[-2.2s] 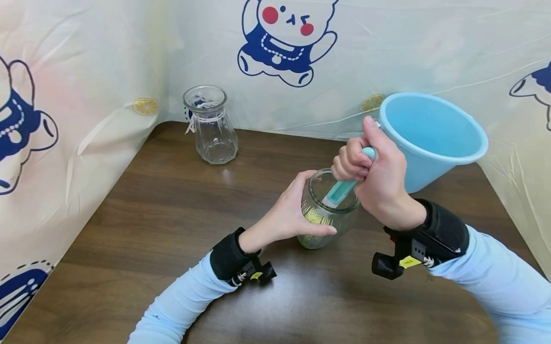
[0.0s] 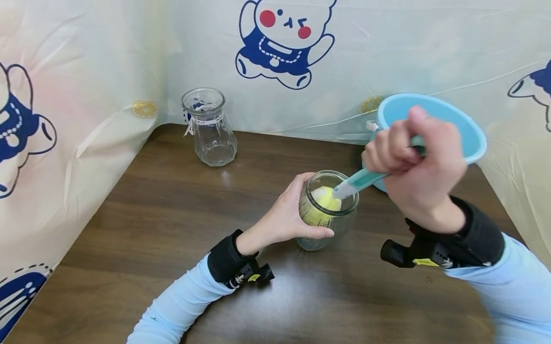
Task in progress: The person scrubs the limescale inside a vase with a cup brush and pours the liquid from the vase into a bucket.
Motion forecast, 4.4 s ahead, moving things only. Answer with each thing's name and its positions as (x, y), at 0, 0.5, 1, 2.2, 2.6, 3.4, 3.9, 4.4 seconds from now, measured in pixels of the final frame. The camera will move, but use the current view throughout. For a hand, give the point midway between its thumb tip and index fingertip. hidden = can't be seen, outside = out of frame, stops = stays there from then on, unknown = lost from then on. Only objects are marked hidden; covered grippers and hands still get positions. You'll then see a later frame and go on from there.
teal-handled cup brush with yellow sponge: (347, 188) (363, 180) (336, 201) (342, 179) (335, 176) (329, 199) (346, 186) (352, 171)
right hand: (412, 138) (473, 141) (358, 160) (355, 122) (300, 119) (324, 150) (356, 122) (384, 74)

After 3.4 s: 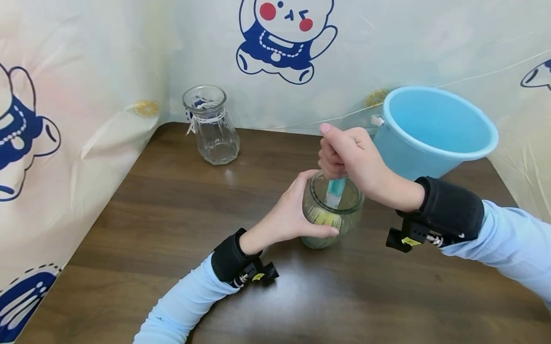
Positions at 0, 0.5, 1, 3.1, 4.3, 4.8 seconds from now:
teal-handled cup brush with yellow sponge: (333, 197) (351, 183) (357, 168) (364, 174) hidden hidden
right hand: (327, 147) (361, 117) (390, 65) (448, 81) unknown

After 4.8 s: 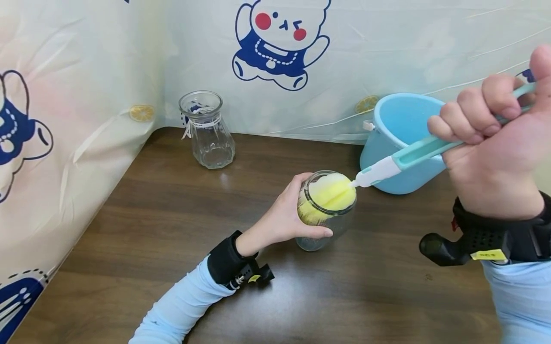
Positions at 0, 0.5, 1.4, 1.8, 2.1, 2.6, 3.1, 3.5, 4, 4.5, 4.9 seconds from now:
teal-handled cup brush with yellow sponge: hidden (364, 175) (342, 196) (383, 176) (371, 179) (330, 204) (336, 201) (367, 182) (350, 188) (332, 205) (335, 200)

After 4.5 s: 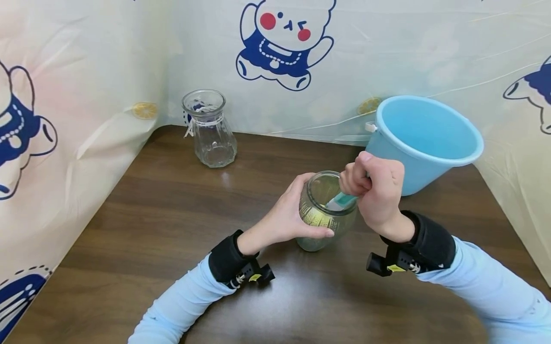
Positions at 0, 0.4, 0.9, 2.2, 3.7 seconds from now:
teal-handled cup brush with yellow sponge: (337, 203) (340, 198) (353, 177) (332, 205) (339, 171)
right hand: (361, 171) (370, 156) (414, 132) (332, 176) (327, 85)

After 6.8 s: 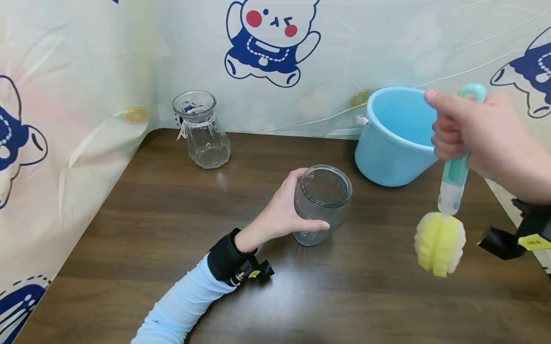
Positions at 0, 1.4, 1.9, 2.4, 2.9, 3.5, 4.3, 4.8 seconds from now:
tall ribbed glass vase: (321, 206) (321, 207) (322, 207) (321, 206) (320, 206) (338, 191) (396, 97) (395, 92)
teal-handled cup brush with yellow sponge: hidden (455, 262) (431, 261) (432, 262) (479, 273) stops
left hand: (312, 197) (312, 198) (312, 198) (311, 198) (311, 197) (334, 176) (418, 69) (430, 86)

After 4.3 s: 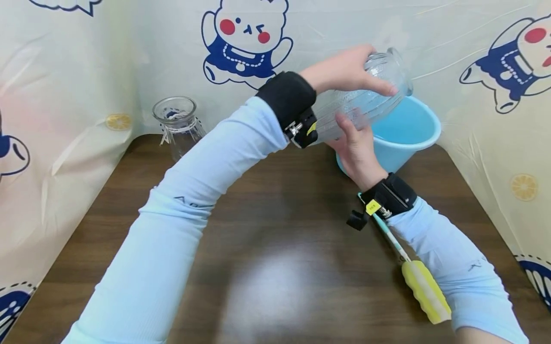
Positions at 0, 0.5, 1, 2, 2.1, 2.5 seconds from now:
tall ribbed glass vase: (360, 98) (361, 94) (355, 82) (366, 79) (372, 79) (390, 62)
left hand: (378, 72) (393, 87) (392, 104) (409, 76) (414, 66) (425, 31)
right hand: (334, 105) (342, 96) (318, 163) (328, 112) unknown

